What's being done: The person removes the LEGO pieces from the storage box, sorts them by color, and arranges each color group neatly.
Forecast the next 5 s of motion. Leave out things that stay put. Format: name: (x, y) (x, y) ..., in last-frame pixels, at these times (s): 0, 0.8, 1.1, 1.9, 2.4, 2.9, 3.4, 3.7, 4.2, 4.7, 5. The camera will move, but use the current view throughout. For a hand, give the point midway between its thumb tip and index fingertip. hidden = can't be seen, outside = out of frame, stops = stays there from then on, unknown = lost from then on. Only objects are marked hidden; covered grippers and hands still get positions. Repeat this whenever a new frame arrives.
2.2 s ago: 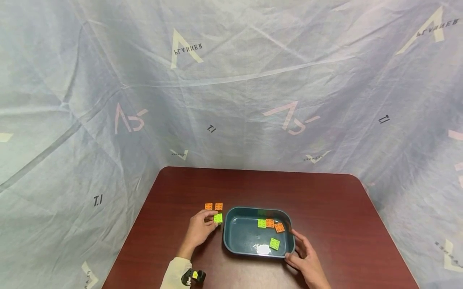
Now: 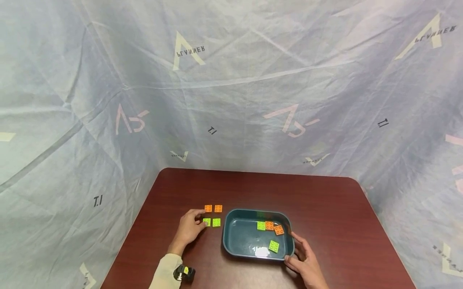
left hand: (207, 217) (218, 213) (228, 213) (247, 217) (257, 219) (261, 222) (263, 225) (263, 227) stops

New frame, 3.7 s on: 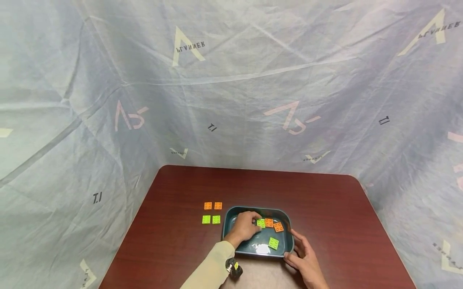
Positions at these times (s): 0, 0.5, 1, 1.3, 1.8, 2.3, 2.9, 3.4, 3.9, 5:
green square LEGO piece: (261, 223) (261, 224) (261, 225) (262, 225) (262, 224) (257, 219) (246, 214) (229, 212) (213, 212) (195, 218)
left hand: (263, 224) (262, 226) (262, 226) (263, 227) (263, 226) (258, 222) (246, 216) (229, 213) (213, 213) (194, 219)

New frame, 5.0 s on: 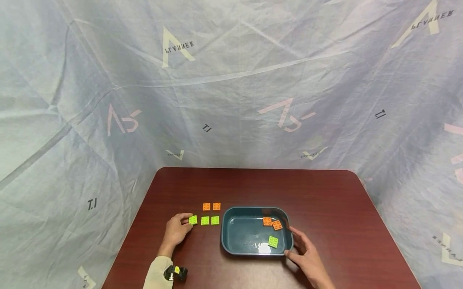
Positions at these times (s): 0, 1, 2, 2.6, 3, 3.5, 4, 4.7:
left hand: (192, 220) (192, 222) (197, 213) (210, 207) (225, 208) (240, 209) (256, 213) (269, 218)

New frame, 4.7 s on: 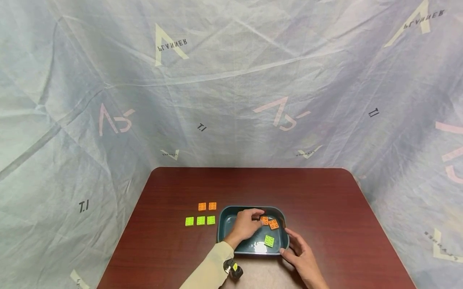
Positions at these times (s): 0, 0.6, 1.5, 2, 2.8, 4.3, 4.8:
orange square LEGO piece: (264, 221) (264, 221) (263, 223) (262, 222) (257, 216) (222, 204) (205, 202)
left hand: (265, 217) (266, 222) (265, 224) (264, 224) (258, 218) (221, 204) (203, 203)

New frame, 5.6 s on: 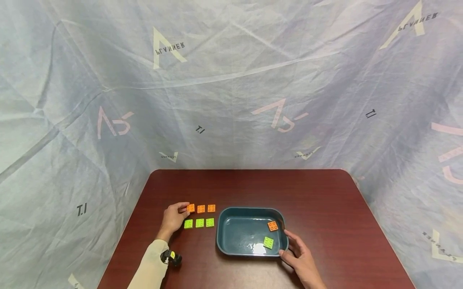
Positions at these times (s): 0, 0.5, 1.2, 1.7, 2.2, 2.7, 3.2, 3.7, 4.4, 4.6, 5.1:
left hand: (189, 208) (189, 209) (187, 211) (187, 207) (202, 204) (216, 205) (235, 209) (251, 213) (268, 218) (270, 220) (273, 222)

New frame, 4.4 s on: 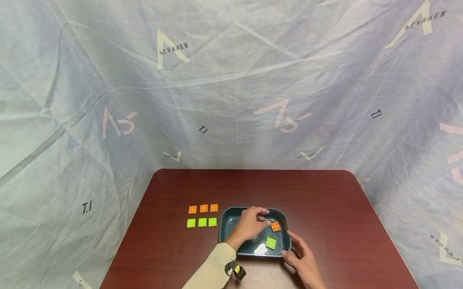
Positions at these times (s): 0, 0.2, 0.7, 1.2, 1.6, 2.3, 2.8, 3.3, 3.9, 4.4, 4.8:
orange square LEGO piece: (276, 226) (276, 226) (275, 226) (276, 226) (276, 227) (275, 228) (276, 226) (271, 222) (261, 216) (248, 214) (234, 210)
left hand: (271, 218) (273, 220) (276, 223) (278, 228) (278, 229) (277, 229) (277, 228) (272, 223) (263, 218) (249, 215) (235, 210)

